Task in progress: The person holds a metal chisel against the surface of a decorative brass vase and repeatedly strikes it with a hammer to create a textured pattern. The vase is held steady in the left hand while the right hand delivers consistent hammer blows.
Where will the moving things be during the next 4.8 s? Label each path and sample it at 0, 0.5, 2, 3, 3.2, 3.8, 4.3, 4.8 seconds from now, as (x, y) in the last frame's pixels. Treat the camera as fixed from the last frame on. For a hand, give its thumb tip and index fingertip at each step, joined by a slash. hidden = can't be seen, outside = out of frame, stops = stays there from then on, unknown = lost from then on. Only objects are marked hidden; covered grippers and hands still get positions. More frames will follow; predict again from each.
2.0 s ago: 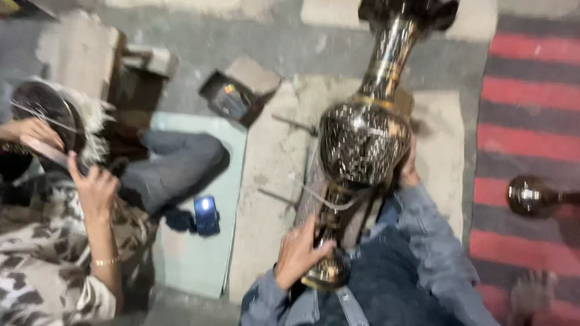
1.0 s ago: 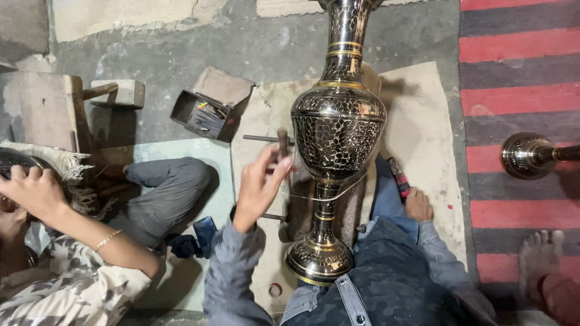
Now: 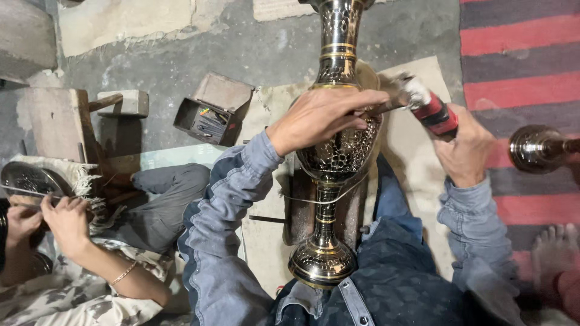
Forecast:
metal chisel: (382, 107) (389, 107) (388, 112) (395, 112) (394, 119) (381, 112) stops
red and black taped hammer stick: (432, 112) (498, 98) (470, 99) (518, 99) (515, 106) (486, 82) (481, 96) (504, 92)
left hand: (364, 126)/(383, 93) (367, 127)/(387, 93) (365, 129)/(387, 100) (371, 125)/(395, 100) (368, 127)/(391, 103) (364, 133)/(380, 100) (362, 134)/(379, 103) (361, 134)/(379, 105)
right hand: (438, 124)/(447, 110) (460, 101)/(484, 88) (474, 107)/(485, 97) (455, 99)/(476, 93) (454, 107)/(467, 103) (460, 88)/(478, 77) (465, 100)/(489, 96) (461, 99)/(487, 89)

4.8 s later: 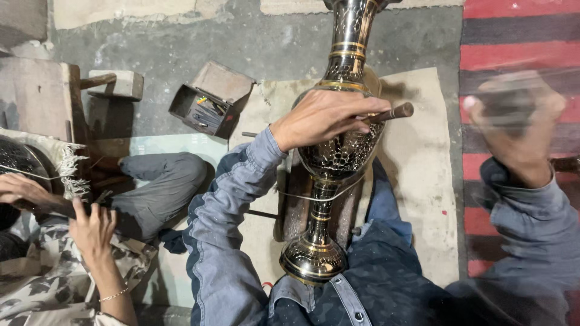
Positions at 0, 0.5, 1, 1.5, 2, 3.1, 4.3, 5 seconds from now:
metal chisel: (388, 114) (383, 116) (380, 113) (369, 94) (349, 79) (368, 87) (374, 90) (359, 81)
red and black taped hammer stick: (506, 101) (464, 102) (461, 99) (432, 116) (417, 156) (426, 50) (466, 41) (464, 16)
left hand: (368, 131)/(388, 103) (368, 129)/(387, 102) (370, 127)/(391, 99) (362, 110)/(373, 76) (351, 105)/(342, 65) (363, 112)/(361, 76) (362, 111)/(366, 76) (360, 108)/(355, 70)
right hand: (465, 105)/(491, 98) (472, 99)/(486, 96) (469, 101)/(488, 94) (442, 125)/(450, 121) (406, 159)/(418, 164) (457, 58)/(473, 46) (471, 61)/(478, 52) (454, 33)/(469, 27)

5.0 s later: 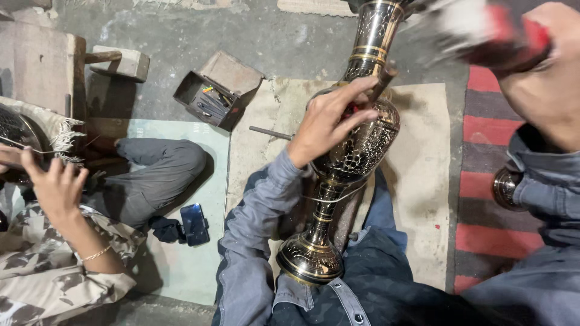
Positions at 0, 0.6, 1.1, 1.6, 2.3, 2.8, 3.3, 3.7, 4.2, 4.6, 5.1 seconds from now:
metal chisel: (377, 89) (389, 99) (393, 98) (393, 99) (389, 93) (403, 92) (402, 93) (401, 92) (400, 93) (400, 83) (395, 99)
red and black taped hammer stick: (489, 38) (504, 55) (515, 52) (468, 69) (473, 70) (540, 67) (536, 59) (545, 59) (530, 62) (494, 52) (470, 70)
left hand: (374, 116)/(375, 77) (378, 123)/(383, 89) (380, 122)/(391, 85) (381, 121)/(391, 85) (383, 111)/(390, 76) (382, 116)/(401, 80) (380, 116)/(400, 82) (378, 115)/(398, 82) (379, 114)/(398, 83) (384, 109)/(398, 73) (378, 115)/(395, 86)
right hand: (477, 53)/(493, 48) (466, 82)/(483, 67) (474, 87)/(494, 86) (481, 77)/(500, 73) (512, 75)/(518, 72) (479, 79)/(496, 68) (506, 88)/(521, 88) (504, 81)/(525, 74) (516, 80)/(525, 76) (496, 75)/(511, 72) (499, 84)/(514, 79)

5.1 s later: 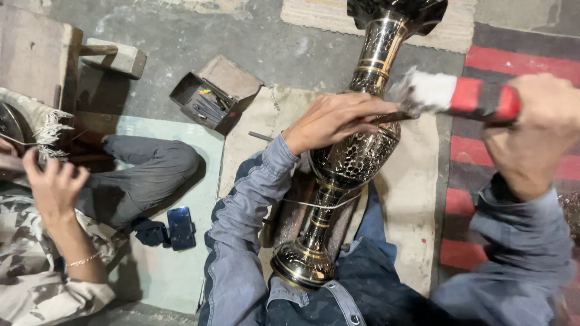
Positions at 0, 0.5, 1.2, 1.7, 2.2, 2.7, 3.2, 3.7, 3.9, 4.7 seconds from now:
metal chisel: (391, 117) (364, 101) (402, 131) (408, 131) (408, 132) (407, 132) (405, 133) (411, 132) (412, 135) (394, 133)
red and black taped hammer stick: (462, 96) (389, 213) (468, 121) (529, 131) (474, 122) (491, 129) (475, 129) (507, 130) (471, 132) (451, 125)
left hand: (374, 131)/(392, 104) (361, 126)/(364, 91) (383, 145)/(402, 116) (384, 149)/(406, 118) (384, 148)/(407, 120) (382, 148)/(403, 120) (381, 146)/(403, 122) (384, 144)/(406, 119) (382, 145)/(406, 121) (380, 148)/(396, 122)
right hand: (489, 111)/(502, 107) (377, 221)/(388, 224) (483, 119)/(493, 112) (471, 128)/(494, 124) (464, 124)/(486, 115) (472, 130)/(486, 122) (483, 135)/(499, 131) (476, 136)/(492, 139) (477, 125)/(494, 134) (459, 125)/(473, 121)

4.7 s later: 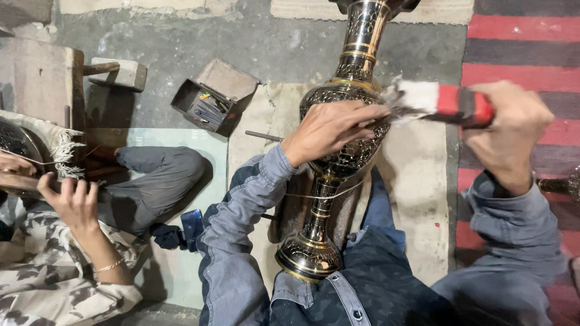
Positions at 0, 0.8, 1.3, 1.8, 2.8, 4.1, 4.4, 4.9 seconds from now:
red and black taped hammer stick: (446, 103) (440, 103) (512, 95) (486, 108) (515, 86) (506, 99) (487, 104) (499, 103)
right hand: (455, 102)/(468, 96) (446, 102)/(462, 88) (451, 101)/(470, 91) (464, 111)/(476, 97) (449, 91)/(470, 81) (453, 104)/(471, 93) (461, 109)/(476, 96) (459, 117)/(475, 102)

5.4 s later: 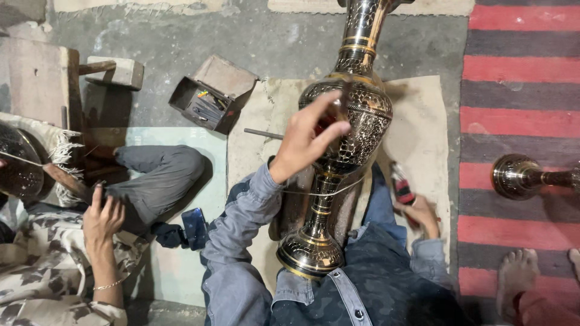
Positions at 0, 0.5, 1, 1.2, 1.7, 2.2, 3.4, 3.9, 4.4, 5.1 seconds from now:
metal chisel: (343, 101) (399, 126) (402, 134) (398, 128) (400, 127) (404, 130) (391, 121) (391, 121) (391, 123) (362, 106)
red and black taped hammer stick: (401, 188) (476, 122) (485, 149) (518, 147) (475, 124) (480, 125) (487, 103) (472, 105) (479, 107) (443, 95)
left hand: (344, 125)/(339, 91) (375, 142)/(399, 117) (377, 147)/(402, 124) (375, 146)/(393, 116) (377, 146)/(395, 116) (378, 145)/(397, 119) (370, 142)/(385, 111) (373, 139)/(387, 109) (375, 137)/(392, 108) (360, 126)/(359, 93)
right hand: (384, 196)/(390, 186) (451, 127)/(483, 111) (469, 146)/(496, 138) (479, 133)/(495, 129) (481, 126)/(488, 117) (484, 130)/(495, 126) (455, 104)/(476, 88) (478, 102)/(487, 93) (487, 108)/(505, 101) (473, 84)/(480, 78)

